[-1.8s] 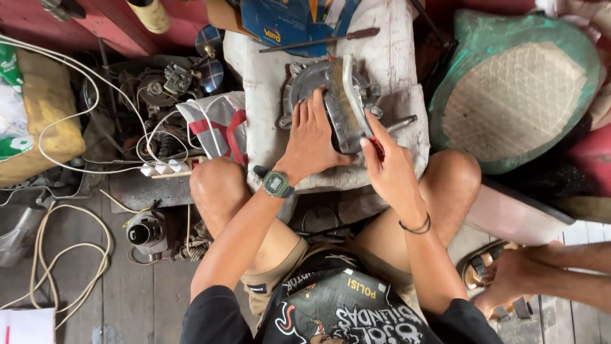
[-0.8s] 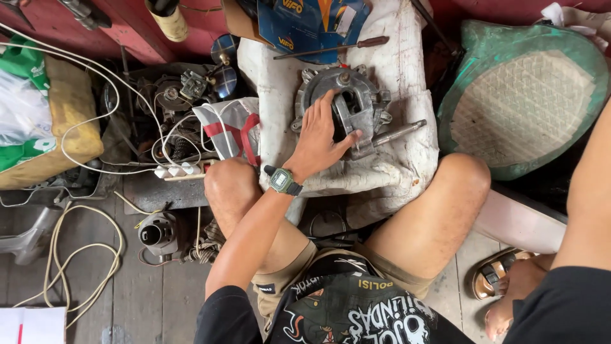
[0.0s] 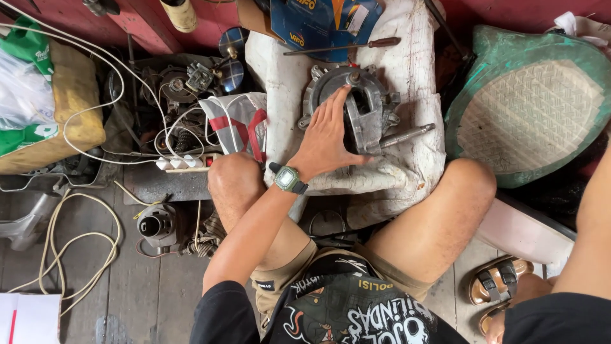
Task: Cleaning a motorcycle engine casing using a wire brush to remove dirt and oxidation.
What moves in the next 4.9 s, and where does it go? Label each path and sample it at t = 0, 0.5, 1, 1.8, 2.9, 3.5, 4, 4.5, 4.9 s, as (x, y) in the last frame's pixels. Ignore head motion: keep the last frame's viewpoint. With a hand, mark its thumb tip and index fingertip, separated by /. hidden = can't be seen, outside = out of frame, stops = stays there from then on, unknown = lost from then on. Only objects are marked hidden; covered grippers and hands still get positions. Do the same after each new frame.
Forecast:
wire brush with grey and red handle: hidden (436, 105) (390, 130) (392, 145) (393, 115) (375, 111) (393, 119) (389, 131) (385, 123)
left hand: (372, 158)/(348, 84) (367, 168)/(350, 90) (367, 170)/(351, 92) (369, 172)/(353, 97) (371, 171)/(352, 93) (371, 170)/(351, 125) (358, 148)/(359, 132) (359, 144)/(359, 134) (359, 142)/(359, 135)

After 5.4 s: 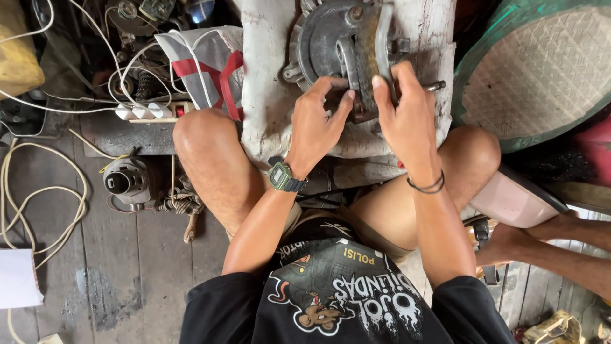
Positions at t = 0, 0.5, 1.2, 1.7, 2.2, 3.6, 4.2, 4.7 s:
wire brush with grey and red handle: (379, 54) (371, 26) (376, 92) (377, 89) (376, 91) (363, 26) (373, 52) (366, 35)
left hand: (346, 89)/(347, 82) (348, 95)/(345, 84) (346, 97)/(344, 90) stops
right hand: (380, 76)/(383, 87) (367, 56)/(380, 62) (378, 116)/(388, 109) (377, 104)/(382, 113) (376, 110)/(383, 117) (363, 60)/(378, 56) (372, 82)/(383, 89) (367, 69)/(380, 70)

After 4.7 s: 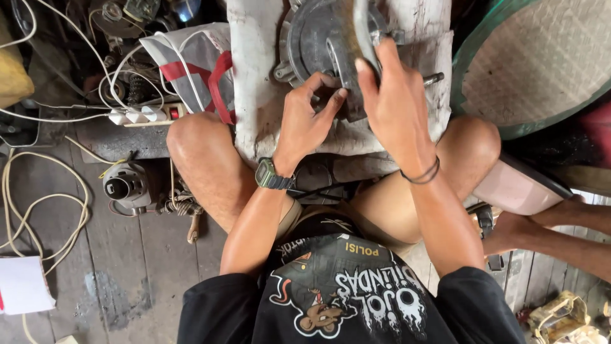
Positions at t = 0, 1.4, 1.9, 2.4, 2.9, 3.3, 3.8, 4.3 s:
wire brush with grey and red handle: (360, 34) (360, 50) (367, 81) (369, 95) (425, 66) (405, 84) (387, 88) (374, 110)
left hand: (342, 94)/(341, 92) (340, 87)/(341, 90) (340, 90)/(342, 93) (339, 92)/(341, 93) (330, 87)/(339, 89) (354, 80)/(335, 90) (344, 90)/(318, 44) (355, 131)/(327, 34)
right hand: (362, 70)/(376, 71) (362, 78)/(374, 85) (363, 101)/(374, 103) (364, 117)/(377, 119) (425, 88)/(420, 99) (405, 103)/(400, 112) (388, 126)/(400, 103) (382, 142)/(393, 130)

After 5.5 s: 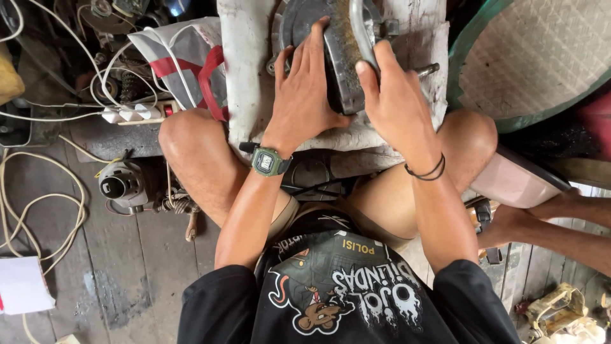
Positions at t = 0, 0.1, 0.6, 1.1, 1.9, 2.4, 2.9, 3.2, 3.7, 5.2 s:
wire brush with grey and red handle: (358, 34) (368, 49) (365, 49) (359, 47) (355, 48) (360, 56) (357, 54) (367, 72) (356, 71) (357, 35)
right hand: (365, 72)/(376, 69) (369, 91)/(381, 83) (367, 93)/(378, 85) (363, 88)/(373, 76) (359, 88)/(370, 76) (362, 95)/(372, 83) (360, 94)/(371, 84) (367, 109)/(381, 99) (364, 108)/(377, 88) (362, 83)/(375, 69)

